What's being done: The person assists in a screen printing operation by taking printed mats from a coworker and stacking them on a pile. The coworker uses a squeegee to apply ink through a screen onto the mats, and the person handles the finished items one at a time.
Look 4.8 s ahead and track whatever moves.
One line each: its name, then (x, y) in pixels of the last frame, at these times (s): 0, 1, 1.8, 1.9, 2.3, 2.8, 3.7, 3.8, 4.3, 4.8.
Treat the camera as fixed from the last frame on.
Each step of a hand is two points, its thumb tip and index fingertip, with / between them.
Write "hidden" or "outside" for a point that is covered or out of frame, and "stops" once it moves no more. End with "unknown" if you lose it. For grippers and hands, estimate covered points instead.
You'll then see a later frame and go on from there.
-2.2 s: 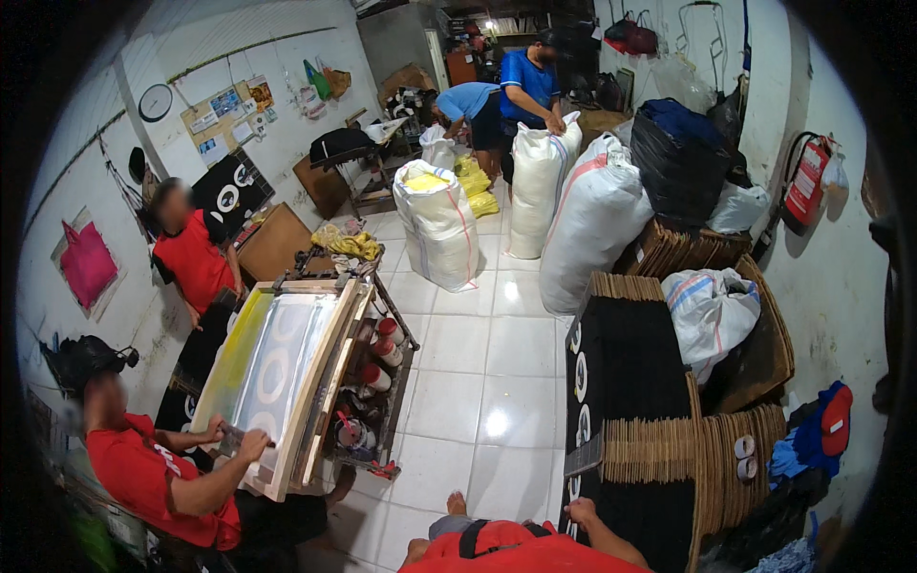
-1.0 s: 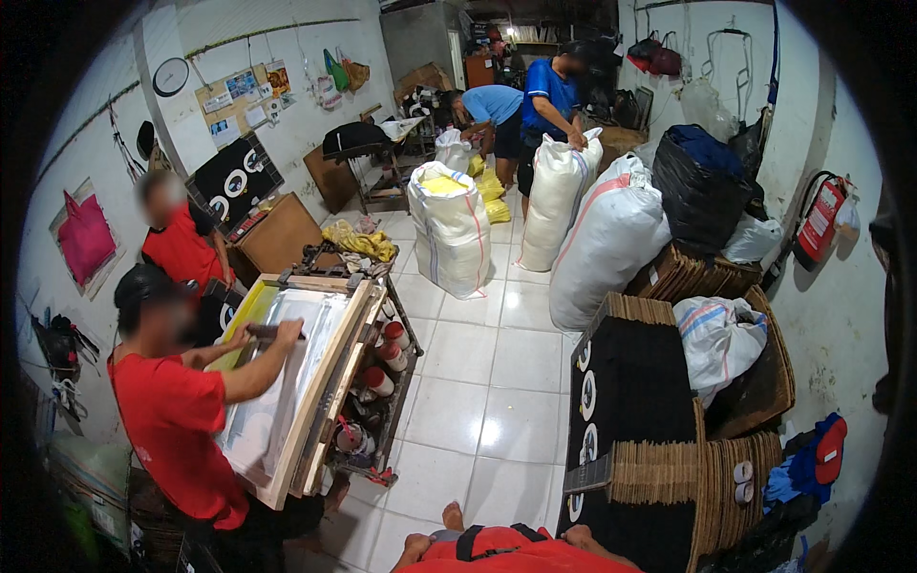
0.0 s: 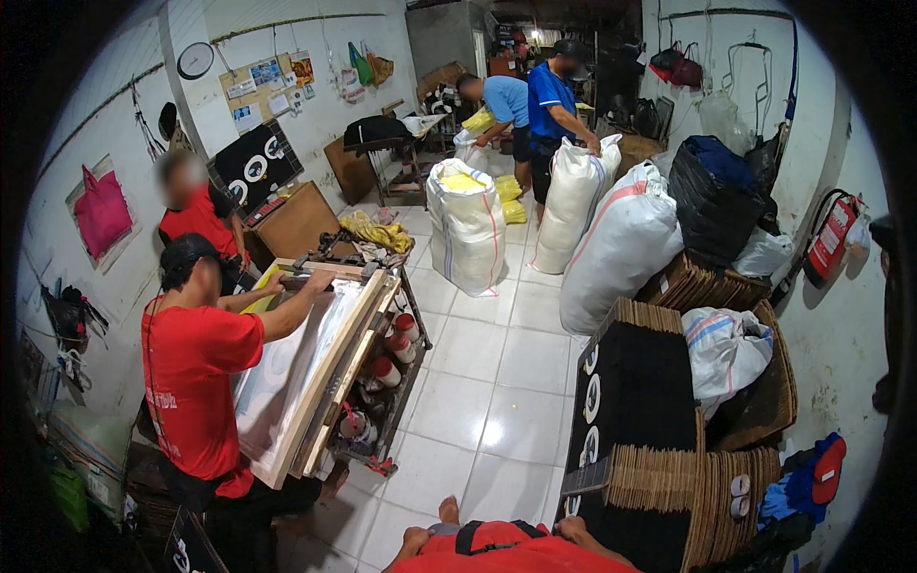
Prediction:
board with black cat-print fabric: hidden hidden hidden hidden (340, 391) (340, 391) (354, 423) (350, 429) (307, 396) (339, 404)
left hand: (433, 530)/(425, 537) (438, 530)/(432, 537) (440, 535)/(434, 540) (439, 535)/(433, 540) (440, 537)/(434, 541) (436, 542)/(430, 546) (335, 511)/(336, 515) (330, 510)/(330, 512) (310, 536)/(306, 539) (259, 521)/(257, 525)
right hand: (557, 528)/(559, 529) (555, 528)/(558, 529) (557, 524)/(559, 527) (558, 521)/(558, 526) (559, 526)/(559, 530) (552, 522)/(550, 524) (517, 508)/(516, 506) (493, 493)/(492, 491) (361, 417)/(357, 413) (413, 443)/(411, 432)

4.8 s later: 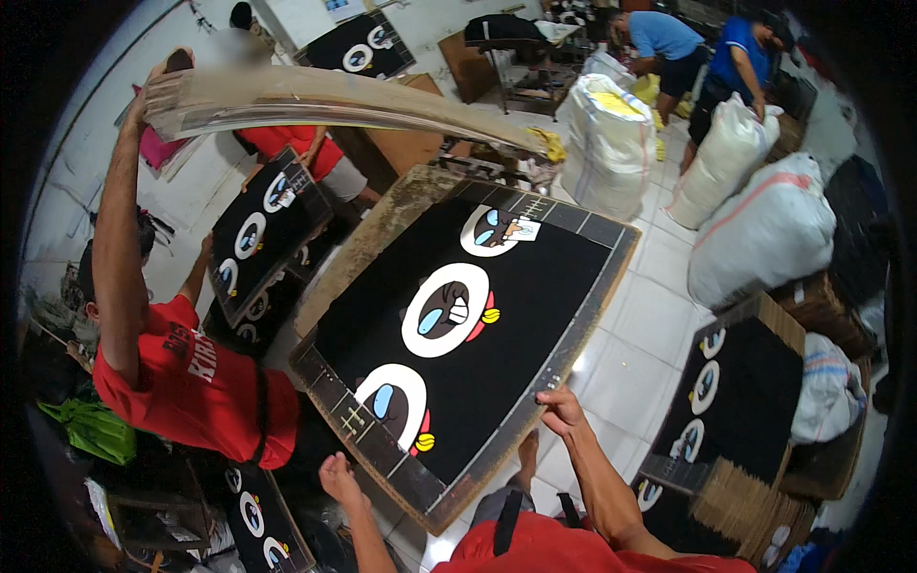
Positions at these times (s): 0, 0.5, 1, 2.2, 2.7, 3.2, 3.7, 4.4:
board with black cat-print fabric: (461, 337) (523, 296) (581, 255) (650, 479) (625, 502) (619, 532) stops
left hand: (340, 455)/(337, 457) (342, 239)/(338, 232) (442, 90)/(445, 102) (651, 496)/(660, 471) (565, 470)/(575, 455) (489, 473)/(484, 463) (470, 474)/(464, 468) (479, 478)/(473, 474)
right hand: (539, 395)/(539, 382) (554, 450)/(566, 430) (541, 434)/(558, 417) (638, 521)/(654, 507) (604, 523)/(610, 519) (597, 545)/(603, 542) (601, 550)/(605, 549) (603, 553)/(606, 553)

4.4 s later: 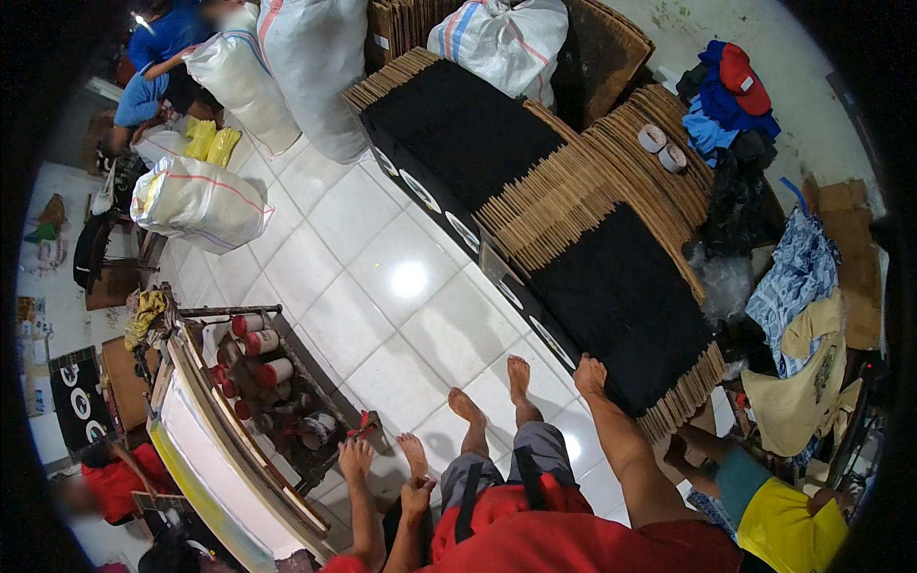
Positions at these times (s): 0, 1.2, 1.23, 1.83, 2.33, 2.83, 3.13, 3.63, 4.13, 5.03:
left hand: (433, 482)/(428, 484) (421, 426)/(417, 429) (420, 426)/(417, 428) (401, 425)/(400, 426) (341, 326)/(340, 330) (358, 369)/(358, 372) (355, 356)/(355, 359) (373, 357)/(374, 359) (381, 357)/(382, 364) (421, 358)/(419, 364)
right hand: (583, 367)/(585, 361) (571, 350)/(576, 347) (568, 352)/(575, 348) (574, 352)/(578, 340) (537, 339)/(547, 329) (523, 338)/(534, 330) (522, 338)/(531, 332) (527, 322)/(533, 319) (525, 319)/(532, 315) (547, 338)/(550, 335)

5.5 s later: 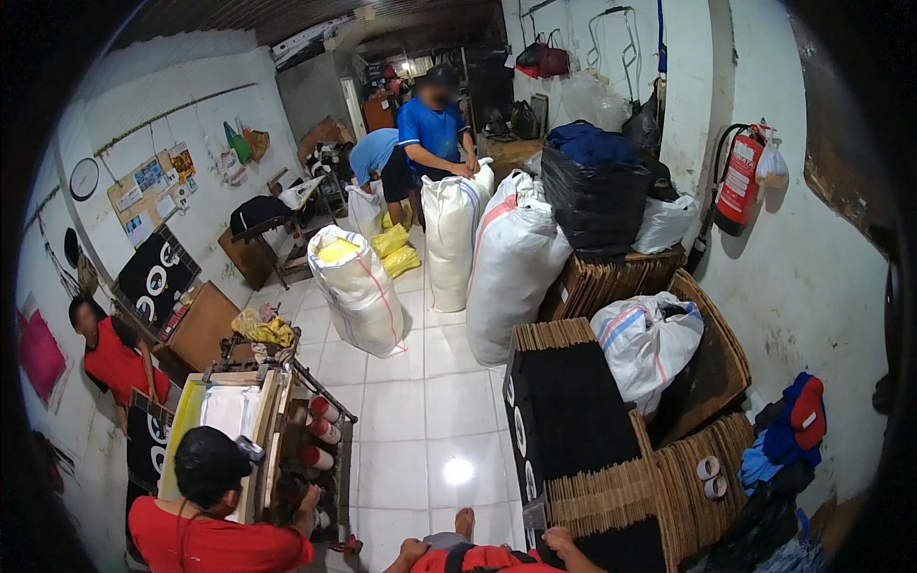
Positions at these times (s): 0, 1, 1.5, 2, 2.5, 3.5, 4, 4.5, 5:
left hand: (431, 547)/(423, 549) (440, 536)/(431, 541) (435, 540)/(429, 547) (432, 533)/(430, 540) (433, 563)/(427, 569) (430, 566)/outside (432, 566)/(425, 571) (436, 566)/(428, 571) (437, 561)/(432, 568)
right hand: (542, 538)/(545, 539) (539, 525)/(541, 526) (535, 530)/(536, 530) (534, 524)/(535, 524) (550, 547)/(550, 545) (527, 528)/(528, 528) (536, 534)/(537, 536) (537, 526)/(536, 528) (535, 521)/(537, 522)

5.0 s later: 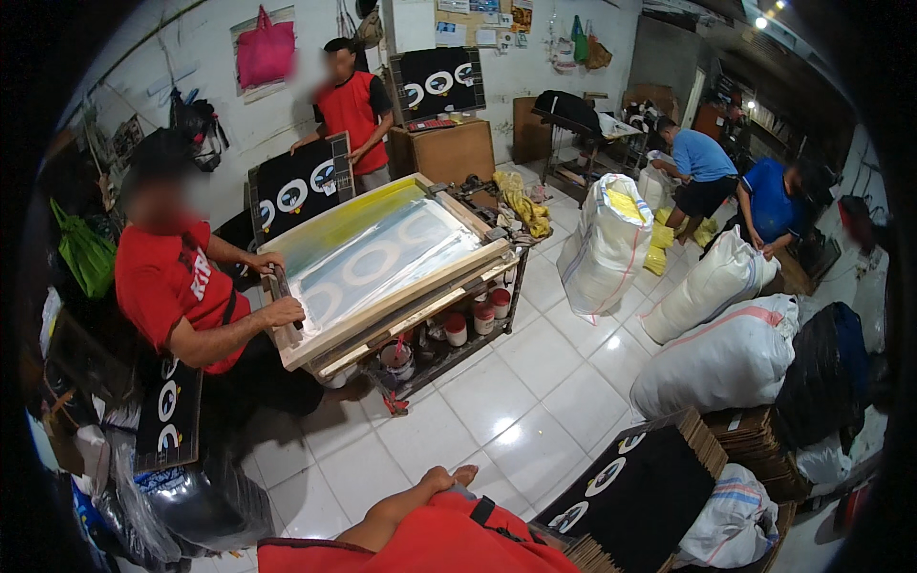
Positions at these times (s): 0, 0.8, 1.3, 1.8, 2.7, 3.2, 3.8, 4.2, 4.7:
left hand: (456, 482)/(444, 481) (450, 481)/(439, 477) (449, 480)/(438, 476) (449, 484)/(439, 480) (441, 487)/(432, 486) (437, 488)/(428, 488) (396, 461)/(397, 467) (320, 392)/(317, 395) (320, 429)/(320, 432)
right hand: (542, 533)/(540, 536) (539, 534)/(535, 534) (533, 541)/(530, 541) (536, 535)/(534, 538) (530, 536)/(526, 537) (522, 538)/(521, 539) (529, 539)/(526, 539) (488, 472)/(487, 472) (431, 352)/(429, 346)

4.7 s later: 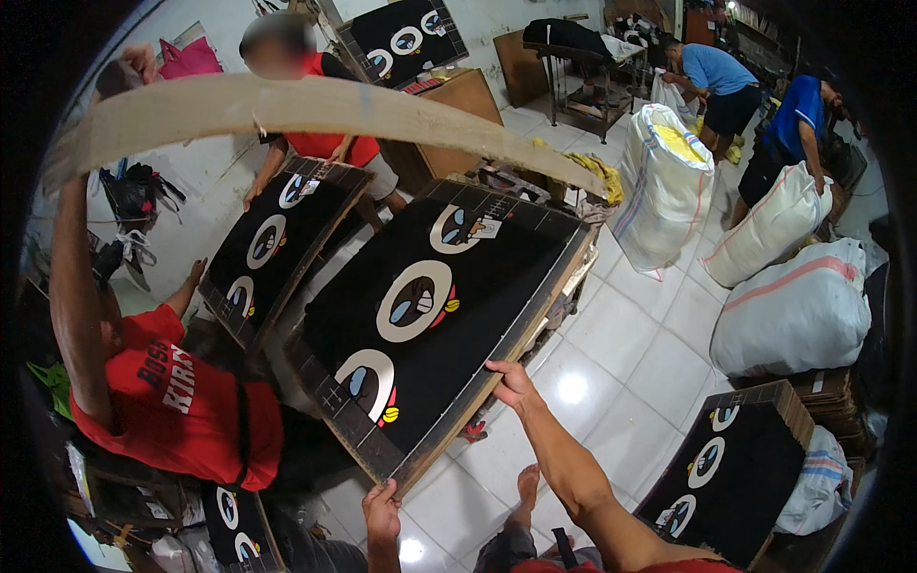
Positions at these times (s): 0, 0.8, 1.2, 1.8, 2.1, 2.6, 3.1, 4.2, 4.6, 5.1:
board with black cat-print fabric: (430, 318) (586, 338) (637, 300) (632, 360) (630, 344) (654, 344) (628, 361) (669, 394) (694, 376) (703, 379)
left hand: (389, 483)/(389, 485) (411, 197)/(406, 185) (533, 76)/(501, 95) (674, 255)/(659, 208) (685, 308)/(665, 245) (697, 279)/(674, 219) (653, 330)/(668, 291) (505, 400)/(498, 395) (509, 409)/(501, 407) (513, 404)/(510, 402)
right hand: (489, 363)/(484, 355) (595, 509)/(602, 507) (591, 504)/(600, 486) (606, 516)/(624, 496) (734, 470)/(751, 451) (761, 455)/(783, 448) (657, 392)/(666, 389) (673, 425)/(678, 427) (690, 407)/(695, 410) (692, 413)/(694, 416)

